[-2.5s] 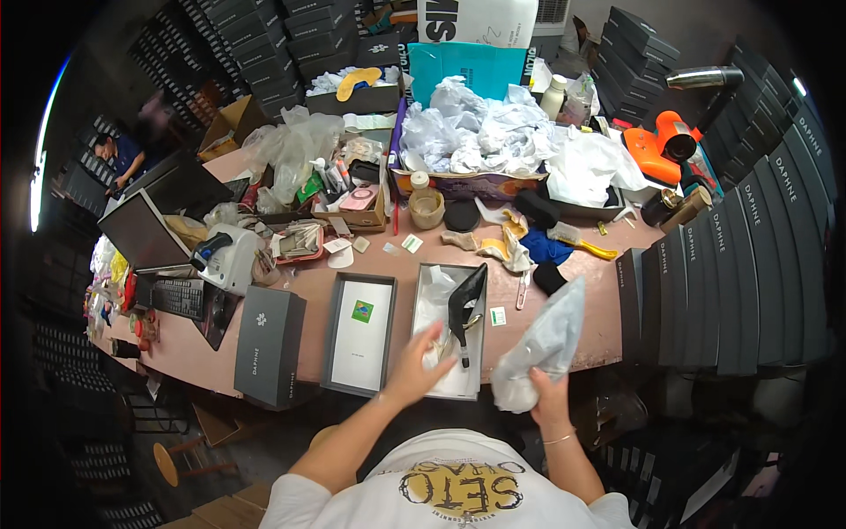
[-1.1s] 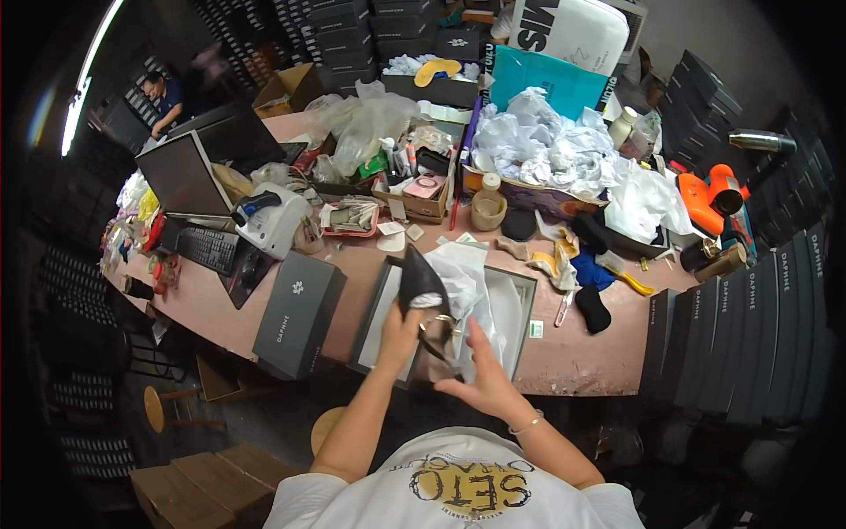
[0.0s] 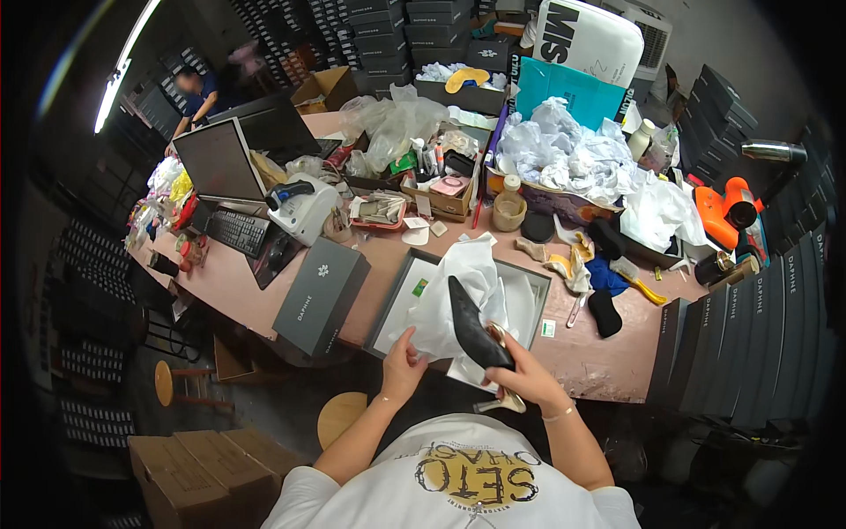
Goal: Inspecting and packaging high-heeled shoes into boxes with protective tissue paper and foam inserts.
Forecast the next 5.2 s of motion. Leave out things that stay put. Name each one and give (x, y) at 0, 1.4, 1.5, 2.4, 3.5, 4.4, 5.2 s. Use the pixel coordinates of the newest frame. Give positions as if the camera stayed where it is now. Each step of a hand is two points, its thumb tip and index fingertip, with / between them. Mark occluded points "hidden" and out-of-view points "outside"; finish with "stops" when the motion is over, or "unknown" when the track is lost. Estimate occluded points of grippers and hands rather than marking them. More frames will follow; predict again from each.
black pointed high-heeled shoe: (480, 340) (510, 360) (513, 357) (531, 340) (552, 395) (495, 331) (494, 335)
white translucent shoe bag: (451, 299) (488, 287) (489, 284) (526, 327) (554, 387) (494, 329) (493, 331)
gray shoebox lid: (403, 303) (403, 303) (403, 303) (403, 303) (403, 303) (403, 303) (434, 288)
left hand: (420, 357)/(410, 325) (477, 334)/(476, 320) (483, 338)/(482, 322) (539, 433)/(556, 418) (541, 349)/(546, 344) (478, 356)/(475, 350) (419, 348)/(422, 343)
right hand: (490, 373)/(489, 326) (532, 352)/(504, 366) (533, 351)/(505, 366) (523, 309)/(510, 295) (562, 391)/(550, 377) (496, 325)/(512, 303) (493, 365)/(504, 341)

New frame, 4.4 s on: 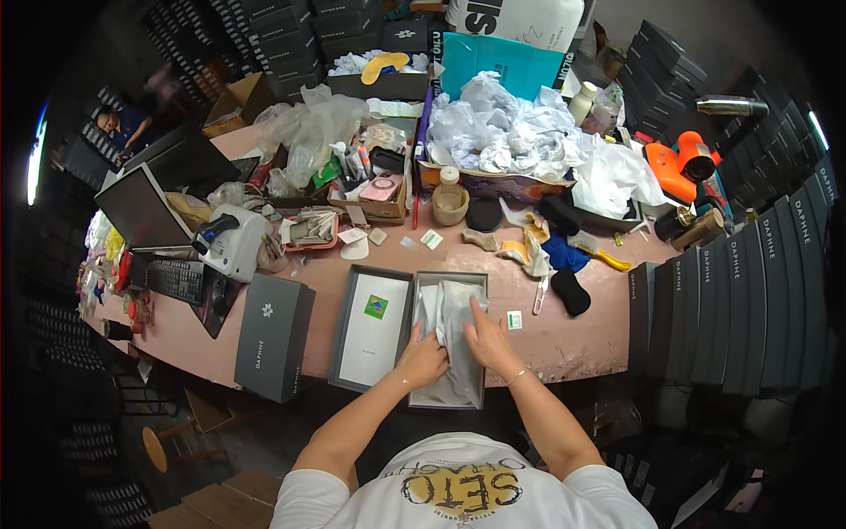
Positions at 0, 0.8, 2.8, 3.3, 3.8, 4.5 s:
gray shoebox lid: (371, 328) (384, 310) hidden hidden hidden hidden
gray shoebox base: (296, 349) (296, 349) (296, 349) (363, 355) (474, 351) (474, 338)
gray shoebox lid: (267, 336) (267, 336) (267, 336) (352, 346) (470, 330) (355, 324)
left hand: (447, 363)/(442, 356) (384, 381)/(386, 373) (242, 349)/(215, 344) (361, 387)/(342, 367) (435, 360)/(423, 339) (437, 450)/(441, 434)
right hand: (458, 330)/(470, 302) (465, 375)/(470, 347) (533, 374)/(528, 356) (428, 386)/(437, 361) (521, 351)/(509, 352) (484, 330)/(475, 306)

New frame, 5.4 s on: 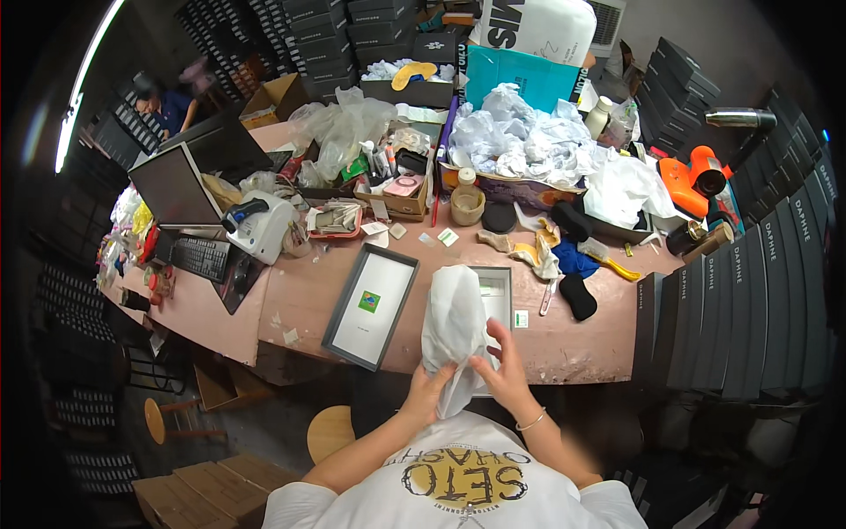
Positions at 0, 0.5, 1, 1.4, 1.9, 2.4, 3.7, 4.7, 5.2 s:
gray shoebox base: (488, 324) (488, 324) (488, 324) (488, 324) (488, 324) (488, 324) (462, 345) (467, 336) (467, 336)
black pointed high-heeled shoe: (455, 337) (426, 353) (418, 354) (429, 362) (438, 355) (452, 372) (559, 352) (471, 411) (448, 361)
white translucent shoe bag: (453, 331) (424, 347) (410, 344) (420, 351) (423, 337) (396, 327) (453, 312) (476, 331) (477, 335)
white tissue paper wad: hidden hidden hidden hidden hidden hidden (572, 365) (501, 419) (458, 349)
left hand: (451, 362)/(453, 347) (404, 339)/(426, 325) (381, 331)/(412, 321) (395, 334)/(417, 323) (401, 333)/(420, 326) (312, 278)/(326, 268) (477, 333)/(475, 330) (488, 334)/(495, 321) (448, 385)/(449, 361)
right hand: (475, 355)/(488, 327) (462, 344)/(458, 333) (452, 376)/(451, 370) (475, 367)/(474, 360) (435, 405)/(431, 369) (458, 413)/(466, 368) (546, 392)/(577, 364) (529, 420)/(516, 411) (476, 363)/(470, 341)

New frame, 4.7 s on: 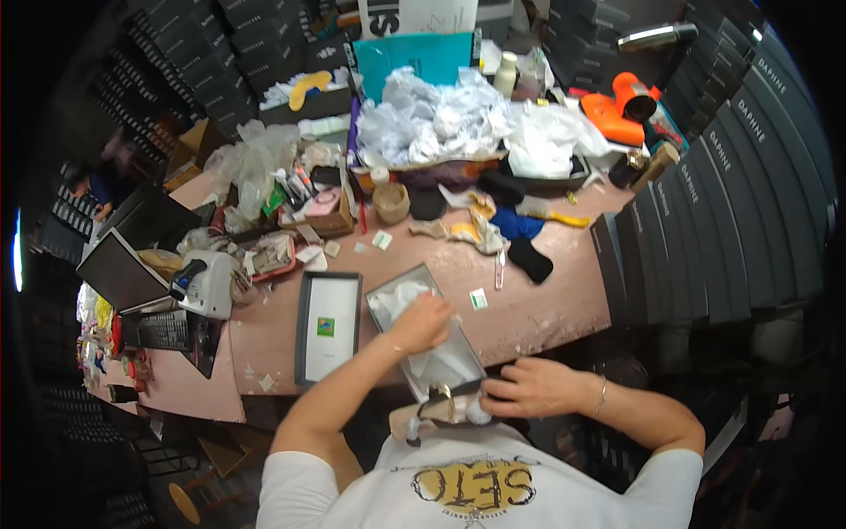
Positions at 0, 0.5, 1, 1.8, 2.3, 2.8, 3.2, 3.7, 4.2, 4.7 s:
black pointed high-heeled shoe: (449, 409) (411, 365) (385, 368) (388, 386) (384, 393) (401, 378) (389, 360) (401, 368) (382, 369) (410, 351)
white translucent shoe bag: (426, 331) (414, 341) (414, 341) (414, 341) (414, 341) (414, 341) (417, 333) (409, 327) stops
white tissue paper wad: (477, 411) (415, 352) (425, 304) (423, 297) (423, 297) (423, 297) (423, 297) (423, 297) (423, 297) (436, 292)
left hand: (448, 325)/(452, 311) (420, 388)/(416, 364) (401, 391)/(382, 367) (348, 355)/(372, 348) (345, 350)/(352, 343) (381, 359)/(410, 348) (407, 377)/(403, 360) (424, 390)/(397, 363) (401, 388)/(391, 367) (418, 361)/(428, 351)
right hand: (510, 403)/(492, 398) (439, 360)/(426, 340) (431, 314)/(432, 313) (368, 384)/(379, 379) (358, 394)/(358, 382) (464, 312)/(457, 301) (447, 341)/(442, 336) (381, 334)/(389, 350) (463, 312)/(440, 310) (436, 291)/(436, 282)

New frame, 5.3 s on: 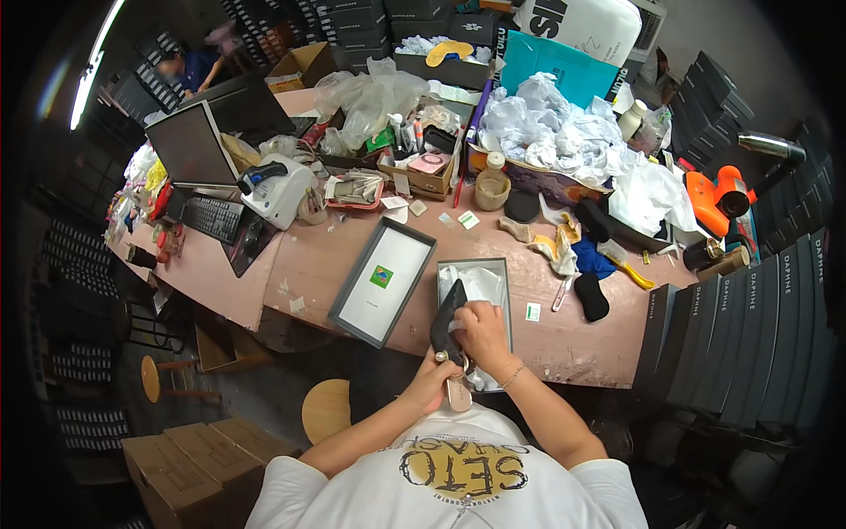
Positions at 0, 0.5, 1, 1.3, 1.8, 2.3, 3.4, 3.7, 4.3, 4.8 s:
black pointed high-heeled shoe: (449, 346) (389, 280) stops
white translucent shoe bag: (482, 294) (482, 294) (482, 294) (477, 316) (492, 316) stops
black pointed high-heeled shoe: hidden hidden (446, 318) (418, 315) (437, 320) (440, 319) (444, 317) (447, 358) (562, 295) (521, 331)
white translucent shoe bag: hidden hidden (443, 310) (418, 312) (438, 317) (449, 315) (428, 347) (411, 371) (433, 252) (473, 287)
white tissue paper wad: (459, 327) (394, 262) stops
white tissue paper wad: hidden hidden hidden hidden hidden hidden hidden hidden (572, 303) (529, 329)
left hand: (457, 370)/(458, 345) (392, 290)/(389, 276) (462, 386)/(442, 341) (392, 333)/(396, 323) (410, 337)/(408, 323) (420, 331)/(432, 325) (396, 349)/(424, 343) (366, 356)/(386, 354) (389, 309)/(390, 281) (447, 325)/(463, 298)
right hand: (459, 334)/(459, 311) (450, 347)/(469, 311) (441, 345)/(446, 324) (481, 318)/(499, 289) (445, 310)/(449, 301) (445, 287)/(451, 282) (435, 402)/(444, 391) (473, 368)/(465, 335) (604, 313)/(597, 307) (554, 308)/(557, 308)

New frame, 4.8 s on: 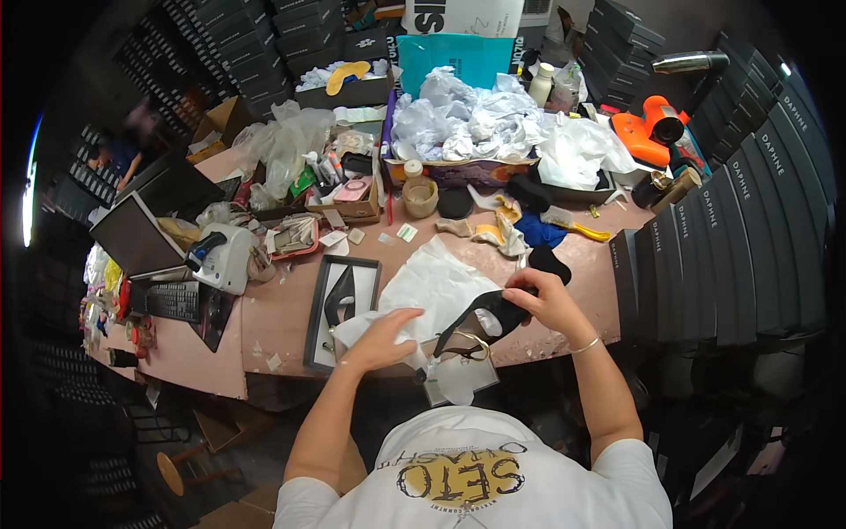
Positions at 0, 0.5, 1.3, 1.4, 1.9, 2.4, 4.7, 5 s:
black pointed high-heeled shoe: (481, 325) (487, 341) (399, 362) (399, 363) (405, 367) (390, 375) (401, 365) (414, 356)
white translucent shoe bag: (420, 299) (441, 309) (442, 319) stops
white tissue paper wad: (488, 321) (492, 334) (436, 300) (439, 302) (435, 304) (435, 304) (394, 357) (407, 345)
left hand: (412, 341)/(419, 311) (463, 316)/(464, 308) (422, 390)/(399, 360) (423, 392)/(395, 361) (406, 369)/(389, 350) (353, 335)/(352, 325) (407, 378)/(401, 358) (416, 368)/(394, 345)
right hand: (506, 293)/(510, 292) (490, 301)/(499, 291) (439, 307)/(443, 307) (436, 312)/(440, 310) (379, 354)/(391, 352) (357, 365)/(366, 369) (398, 369)/(394, 348) (412, 347)/(414, 305)

